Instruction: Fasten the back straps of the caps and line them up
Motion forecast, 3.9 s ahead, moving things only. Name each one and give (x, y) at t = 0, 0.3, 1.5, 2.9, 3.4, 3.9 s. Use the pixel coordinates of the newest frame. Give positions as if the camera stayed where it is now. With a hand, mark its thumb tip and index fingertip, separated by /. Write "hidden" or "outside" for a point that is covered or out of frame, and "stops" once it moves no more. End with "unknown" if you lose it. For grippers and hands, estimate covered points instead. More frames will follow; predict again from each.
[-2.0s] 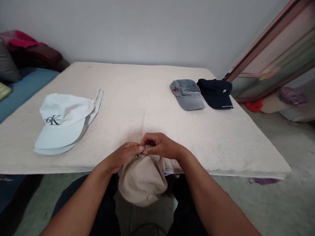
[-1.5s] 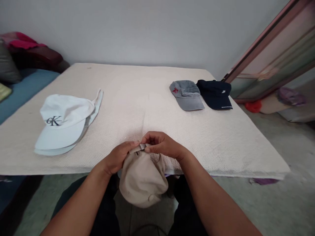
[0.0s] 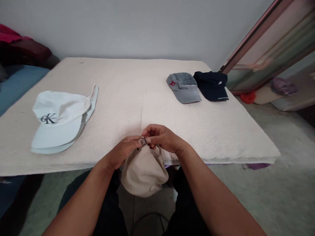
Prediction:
beige baseball cap: (144, 168) (145, 171) (142, 171) (125, 136) (136, 142) (131, 120)
left hand: (147, 142)/(153, 143) (143, 150)/(152, 145) (137, 141)/(139, 146) (91, 115)/(94, 104) unknown
right hand: (146, 141)/(144, 136) (147, 144)/(145, 138) (145, 141)/(144, 138) (156, 127)/(147, 127) (166, 126)/(157, 121) (165, 116)/(161, 112)

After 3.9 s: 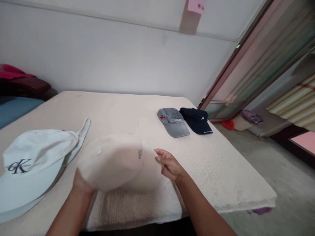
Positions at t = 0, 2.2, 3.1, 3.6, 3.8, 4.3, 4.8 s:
beige baseball cap: (121, 164) (147, 121) stops
white CK logo cap: (32, 164) (32, 164) (28, 152) (115, 157) (134, 169) (134, 198) (146, 204)
left hand: (94, 154)/(98, 147) (25, 212)/(17, 214) (43, 172)/(43, 173) (117, 197)/(123, 202) (136, 217)/(138, 209) (110, 181)/(116, 176) (121, 186)/(127, 186)

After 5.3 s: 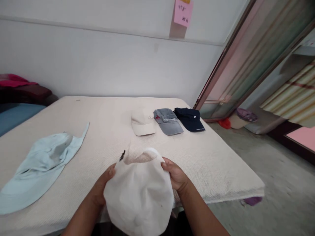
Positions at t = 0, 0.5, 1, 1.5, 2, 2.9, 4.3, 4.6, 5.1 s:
white CK logo cap: (139, 194) (144, 193) (146, 194) (141, 197) (142, 202) (142, 207) (140, 207) (140, 208) (140, 210)
left hand: (116, 172)/(122, 167) (123, 176)/(129, 167) (133, 168)/(139, 167) (126, 166)/(130, 168) (132, 167)/(134, 170) (134, 171)/(136, 172) (131, 168)/(132, 171) stops
right hand: (161, 165)/(153, 163) (167, 159)/(162, 165) (167, 154)/(165, 157) (159, 156)/(158, 158) (158, 153)/(160, 158) (150, 156)/(149, 163) (146, 163)/(151, 169) (145, 165)/(149, 170) (145, 166)/(148, 172)

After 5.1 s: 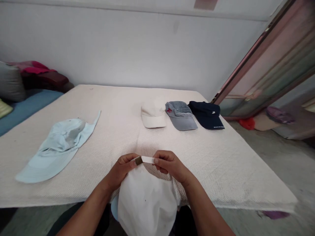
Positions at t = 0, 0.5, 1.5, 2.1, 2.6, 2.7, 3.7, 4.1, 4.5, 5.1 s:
left hand: (140, 161)/(142, 161) (144, 165)/(146, 165) (148, 168)/(151, 172) (145, 167)/(148, 168) (147, 170)/(146, 169) (146, 171)/(145, 170) (149, 175)/(150, 169) (148, 171)/(149, 170) (145, 168)/(143, 169) (144, 167)/(143, 171)
right hand: (154, 160)/(157, 166) (153, 164)/(155, 169) (150, 166)/(147, 163) (151, 164)/(149, 164) (151, 167)/(150, 163) (152, 167)/(150, 163) (148, 172)/(146, 168) (146, 169)/(146, 166) (153, 168)/(155, 170) (149, 167)/(153, 168)

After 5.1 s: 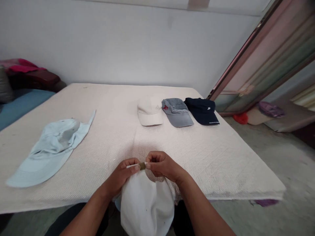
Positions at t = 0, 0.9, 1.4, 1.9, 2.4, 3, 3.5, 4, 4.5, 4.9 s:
white CK logo cap: (147, 203) (148, 203) (149, 203) (149, 203) (148, 204) (147, 195) (154, 177) (141, 160) (198, 146) (233, 151)
left hand: (141, 165)/(140, 169) (142, 174)/(143, 167) (144, 173)/(145, 167) unknown
right hand: (146, 165)/(150, 165) (149, 169)/(145, 162) (148, 170)/(144, 163) (146, 171)/(145, 165) (144, 172)/(144, 168) (150, 162)/(148, 159) (168, 141)/(166, 143) (174, 146)/(165, 152) (229, 153)/(219, 146) (265, 164)/(258, 160)

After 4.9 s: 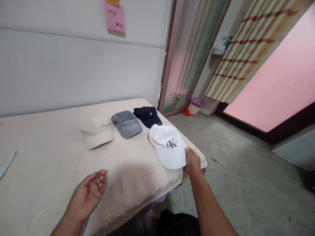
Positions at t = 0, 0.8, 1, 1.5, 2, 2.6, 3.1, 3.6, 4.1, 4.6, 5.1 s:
white CK logo cap: (168, 146) (149, 152) stops
light blue baseball cap: (7, 166) (7, 166) (7, 166) (7, 166) outside (50, 200) outside outside outside outside outside
left hand: (100, 176)/(101, 171) (12, 220)/(3, 222) outside outside outside outside outside unknown
right hand: (185, 148)/(184, 146) (94, 180)/(91, 181) (69, 196)/(65, 198) (48, 215)/(41, 221) (27, 228)/(25, 234) (73, 169)/(65, 174) outside (52, 221)/(44, 235) (71, 221)/(71, 212) (76, 193)/(71, 197) (90, 165)/(82, 168)

